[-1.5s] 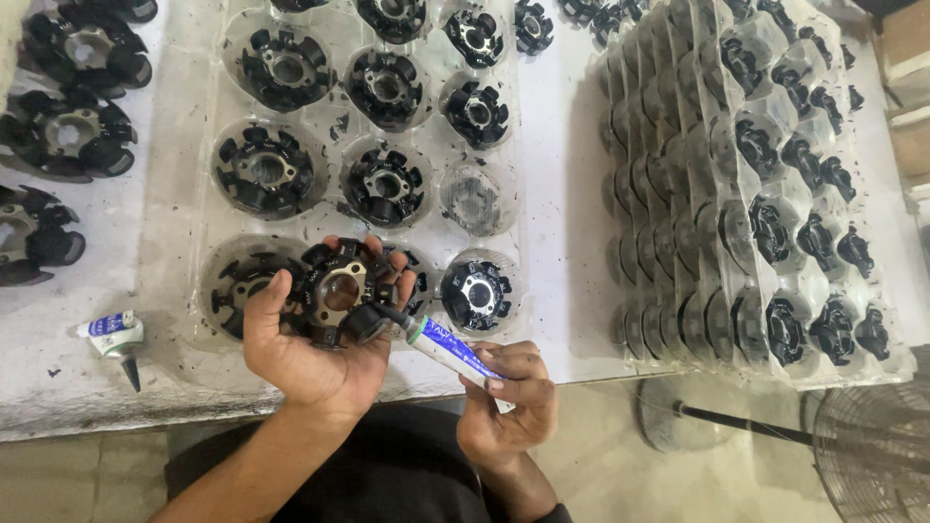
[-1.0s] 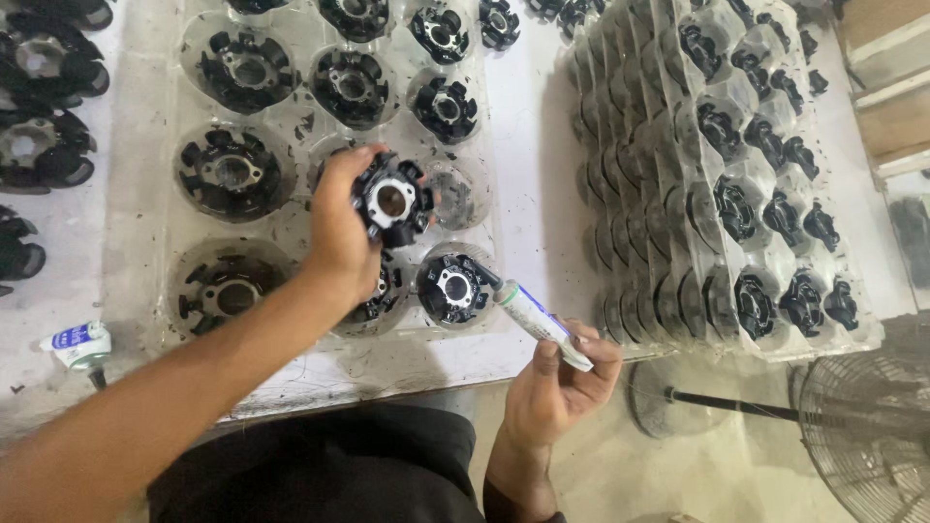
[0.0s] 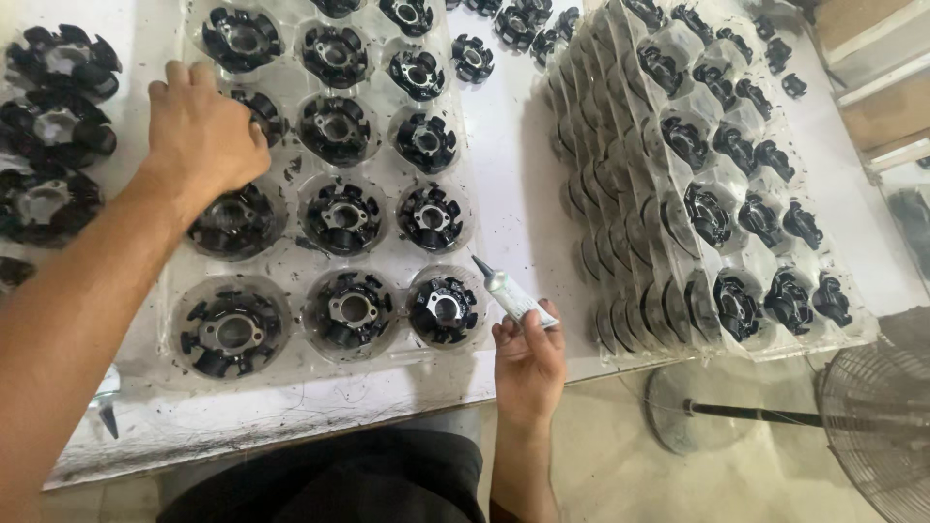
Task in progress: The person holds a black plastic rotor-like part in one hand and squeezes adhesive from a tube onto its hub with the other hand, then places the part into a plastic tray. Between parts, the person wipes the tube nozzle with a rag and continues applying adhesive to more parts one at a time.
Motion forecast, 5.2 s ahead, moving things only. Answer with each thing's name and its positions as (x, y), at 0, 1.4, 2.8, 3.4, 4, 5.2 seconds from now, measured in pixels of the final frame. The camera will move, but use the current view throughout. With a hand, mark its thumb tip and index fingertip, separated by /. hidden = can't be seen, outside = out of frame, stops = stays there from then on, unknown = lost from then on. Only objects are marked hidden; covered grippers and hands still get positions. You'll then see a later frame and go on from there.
blue and white adhesive tube: (513, 296) (430, 346) (415, 363) (419, 365) (417, 361) (476, 327)
black rotor with metal hub: (247, 118) (251, 302) (285, 313) (289, 323) (291, 317) (240, 123)
left hand: (265, 127)/(226, 124) (178, 307)/(243, 257) (248, 311)/(288, 266) (228, 316)/(276, 271) (231, 304)/(284, 273) (250, 48)/(234, 40)
right hand: (535, 316)/(542, 303) (448, 362)/(484, 369) (440, 374)/(458, 390) (438, 372)/(469, 389) (436, 370)/(463, 386) (502, 346)/(527, 334)

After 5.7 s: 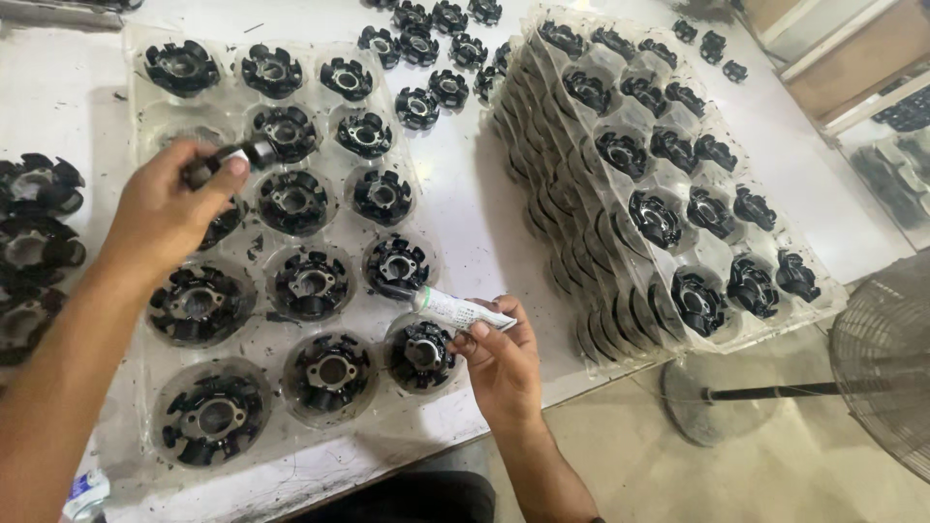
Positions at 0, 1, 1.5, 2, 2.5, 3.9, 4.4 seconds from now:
blue and white adhesive tube: (458, 311) (402, 363) (388, 365) (393, 366) (392, 359) (423, 355) (447, 358)
black rotor with metal hub: (227, 161) (276, 324) (265, 332) (272, 331) (257, 332) (245, 287) (206, 133)
left hand: (240, 168)/(224, 169) (256, 334)/(271, 288) (267, 339)/(278, 297) (247, 334)/(268, 287) (185, 336)/(230, 285) (167, 266)/(215, 243) (170, 91)/(170, 75)
right hand: (483, 329)/(494, 311) (414, 374)/(448, 380) (416, 373)/(435, 386) (422, 375)/(436, 389) (416, 370)/(442, 381) (432, 365)/(466, 372) (460, 374)/(489, 377)

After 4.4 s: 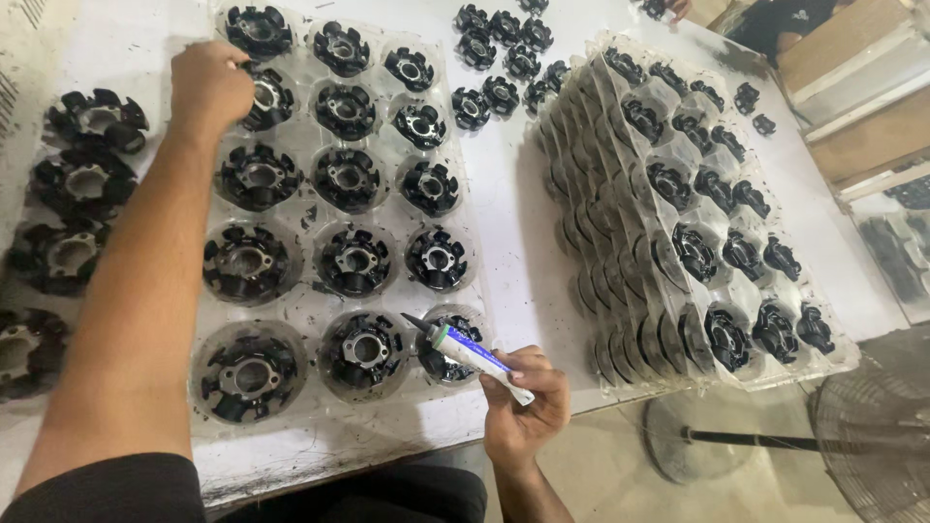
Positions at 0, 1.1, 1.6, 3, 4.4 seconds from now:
blue and white adhesive tube: (474, 356) (463, 329) (447, 335) (447, 339) (489, 336)
black rotor with metal hub: (347, 177) (310, 245) (349, 274) (331, 284) (332, 140)
left hand: (240, 52)/(241, 37) (278, 274)/(297, 203) (322, 265)/(349, 236) (261, 262)/(310, 231) (308, 97)/(322, 103)
right hand: (484, 374)/(513, 381) (478, 345)/(502, 337) (456, 347)/(492, 358) (457, 351)/(493, 367) (491, 350)/(529, 360)

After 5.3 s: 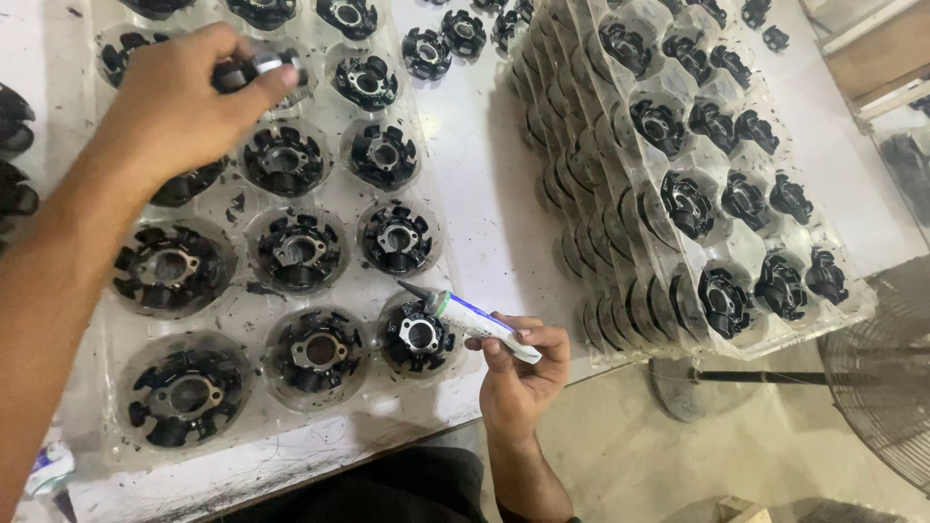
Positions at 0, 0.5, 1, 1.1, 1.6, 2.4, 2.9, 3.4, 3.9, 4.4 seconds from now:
blue and white adhesive tube: (480, 324) (457, 329) (443, 325) (426, 332) (411, 361) (414, 372) (416, 371) (421, 371) (421, 367) (413, 359)
black rotor with metal hub: (259, 70) (195, 131) (83, 239) (139, 274) (249, 331) (268, 334) (268, 329) (282, 319) (281, 317) (278, 310)
left hand: (276, 92)/(237, 81) outside/(25, 23) (44, 259)/(62, 193) (41, 276)/(112, 219) (126, 329)/(264, 274) (211, 327)/(288, 280) (209, 318)/(279, 275) (191, 299)/(265, 266) (201, 296)/(271, 267) (189, 288)/(261, 258)
right hand: (492, 343)/(522, 338) (472, 347)/(501, 340) (456, 351)/(489, 340) (437, 359)/(473, 347) (422, 377)/(460, 392) (433, 377)/(456, 402) (434, 377)/(460, 401) (437, 374)/(469, 398) (440, 370)/(466, 395) (435, 369)/(461, 386)

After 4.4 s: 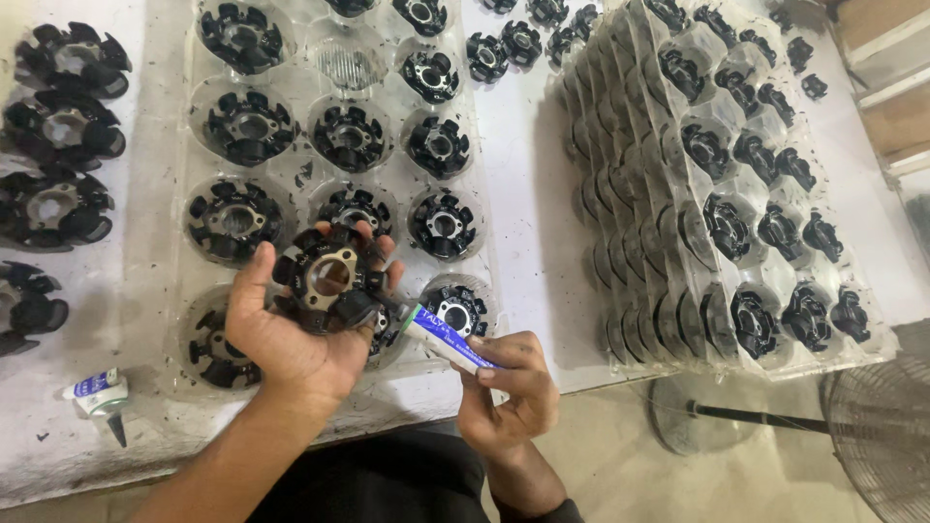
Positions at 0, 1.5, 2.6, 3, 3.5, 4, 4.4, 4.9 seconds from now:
blue and white adhesive tube: (448, 341) (518, 313) (507, 328) (479, 354) (458, 394) (465, 333) stops
black rotor with metal hub: (333, 276) (343, 56) stops
black rotor with metal hub: (439, 147) (439, 147) (361, 267) (325, 261) (347, 339) (359, 274) (359, 270) (357, 266)
right hand: (466, 355)/(493, 373) (537, 330)/(542, 315) (514, 345)/(536, 335) (485, 370)/(522, 375) (472, 403)/(507, 424) (478, 351)/(512, 372) (469, 345)/(497, 366) (476, 343)/(497, 363)

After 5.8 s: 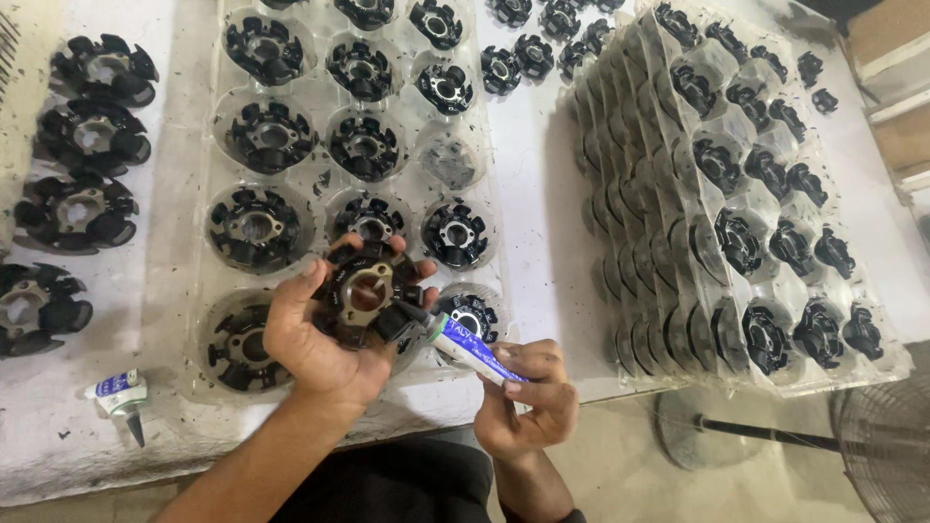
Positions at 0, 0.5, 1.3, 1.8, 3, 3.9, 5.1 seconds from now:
blue and white adhesive tube: (474, 350) (474, 356) (526, 358) (563, 344) (469, 393) (469, 388) (472, 378)
black rotor with metal hub: (366, 291) (364, 288) (451, 159) stops
black rotor with metal hub: (445, 87) (445, 87) (445, 87) (484, 103) (370, 318) (367, 307) (368, 307)
left hand: (307, 263)/(355, 244) (307, 259)/(358, 245) (458, 121)/(462, 119) (496, 116)/(464, 104) (335, 328)/(379, 286) (338, 302)/(381, 270) (308, 284)/(361, 263)
right hand: (488, 360)/(520, 384) (489, 361)/(516, 384) (530, 371)/(567, 388) (576, 365)/(598, 364) (481, 401)/(515, 427) (499, 399)/(510, 421) (490, 385)/(513, 411)

